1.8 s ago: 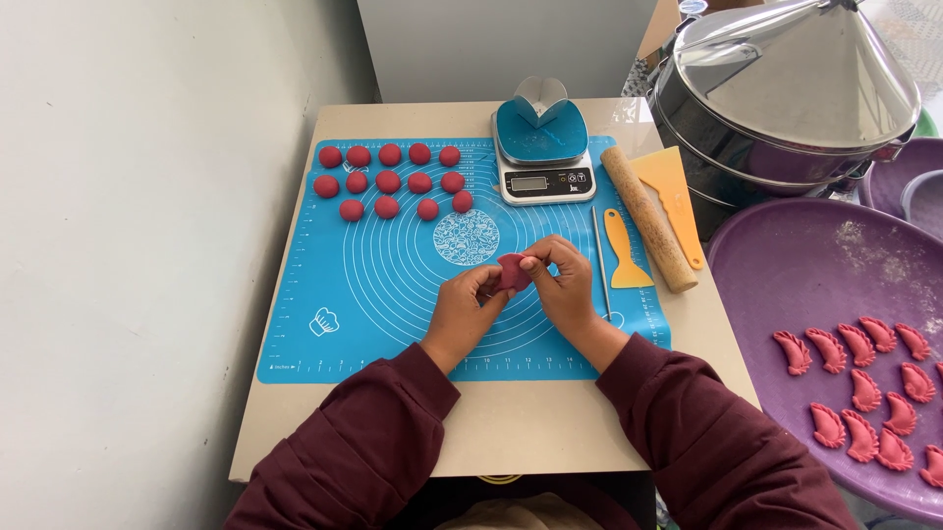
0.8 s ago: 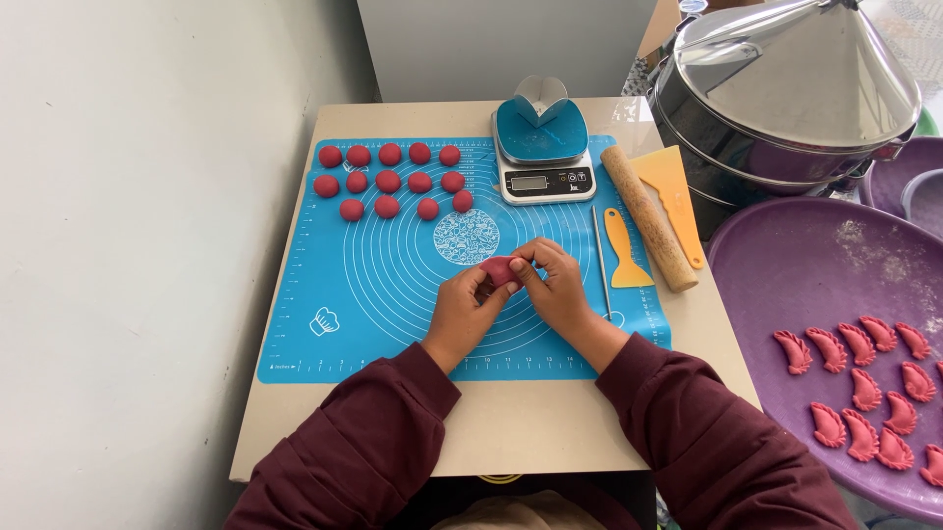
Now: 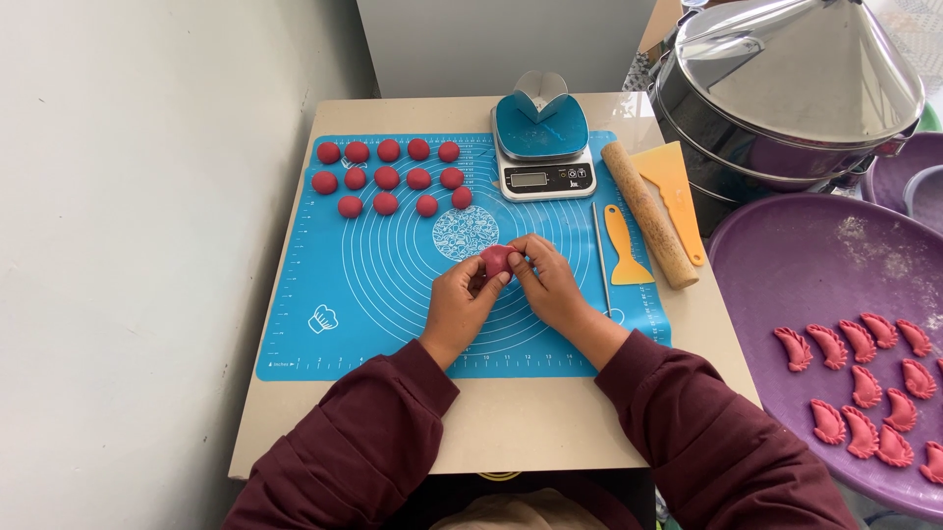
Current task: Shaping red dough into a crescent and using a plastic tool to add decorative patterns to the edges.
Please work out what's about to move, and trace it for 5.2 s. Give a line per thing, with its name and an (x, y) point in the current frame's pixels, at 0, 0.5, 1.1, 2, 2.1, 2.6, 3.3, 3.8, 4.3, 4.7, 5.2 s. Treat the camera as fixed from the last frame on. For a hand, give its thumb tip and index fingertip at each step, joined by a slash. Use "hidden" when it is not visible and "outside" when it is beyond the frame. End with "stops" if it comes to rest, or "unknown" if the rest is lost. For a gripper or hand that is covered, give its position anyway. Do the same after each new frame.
left hand: (505, 273)/(503, 269) (505, 274)/(502, 266) (510, 281)/(508, 272) (486, 256)/(484, 246) (484, 255)/(483, 248) (492, 263)/(499, 262) (504, 265)/(501, 256) (504, 272)/(504, 266) stops
right hand: (513, 252)/(501, 259) (516, 252)/(503, 259) (510, 254)/(503, 258) (490, 273)/(490, 257) (490, 277)/(490, 259) (502, 261)/(501, 248) (494, 269)/(495, 254) (517, 243)/(509, 253) (518, 247)/(512, 253) (522, 241)/(514, 245) (524, 240)/(518, 250)

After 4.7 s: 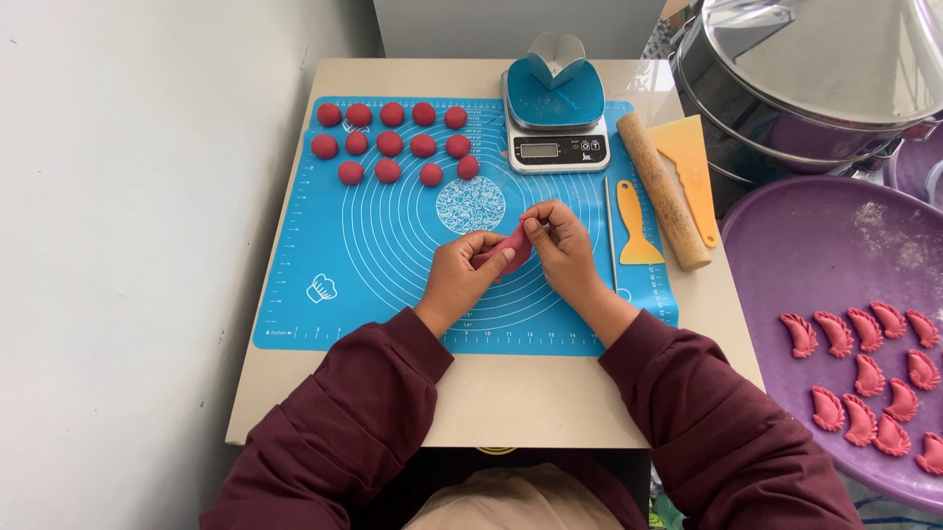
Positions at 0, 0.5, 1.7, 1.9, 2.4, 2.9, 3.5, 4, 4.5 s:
red dough dumpling: (510, 250) (508, 249) (510, 265) (508, 265) (497, 273) (505, 272) (508, 267) (506, 260) (501, 253)
left hand: (513, 250)/(512, 245) (510, 248)/(508, 241) (514, 252)/(513, 245) (509, 248)/(511, 246) (493, 230)/(504, 255) (503, 250)/(510, 256) (514, 262)/(515, 256) (510, 253)/(512, 246) (507, 252)/(508, 239)
right hand: (529, 216)/(520, 219) (532, 215)/(524, 225) (514, 228)/(507, 234) (514, 227)/(501, 228) (496, 247)/(494, 239) (504, 236)/(499, 242) (506, 237)/(505, 245) (517, 226)/(506, 231) (513, 228)/(505, 235)

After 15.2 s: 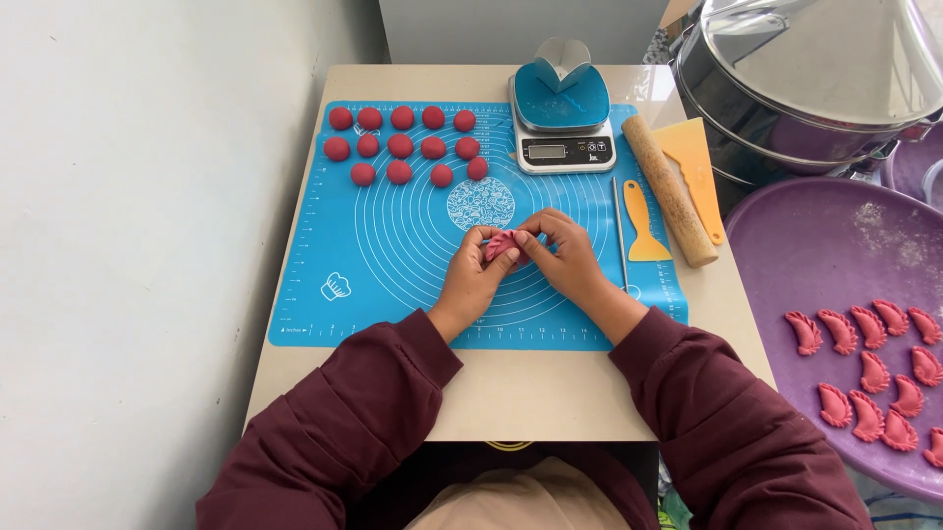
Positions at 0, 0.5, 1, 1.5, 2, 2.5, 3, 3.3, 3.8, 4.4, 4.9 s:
left hand: (513, 249)/(505, 236) (510, 241)/(519, 237) (510, 241)/(522, 245) (510, 240)/(521, 246) (511, 243)/(521, 248) (510, 242)/(521, 246) (513, 250)/(519, 247) (517, 255)/(514, 240) (516, 245)/(516, 240) (514, 244)/(518, 247) (514, 248)/(517, 250)

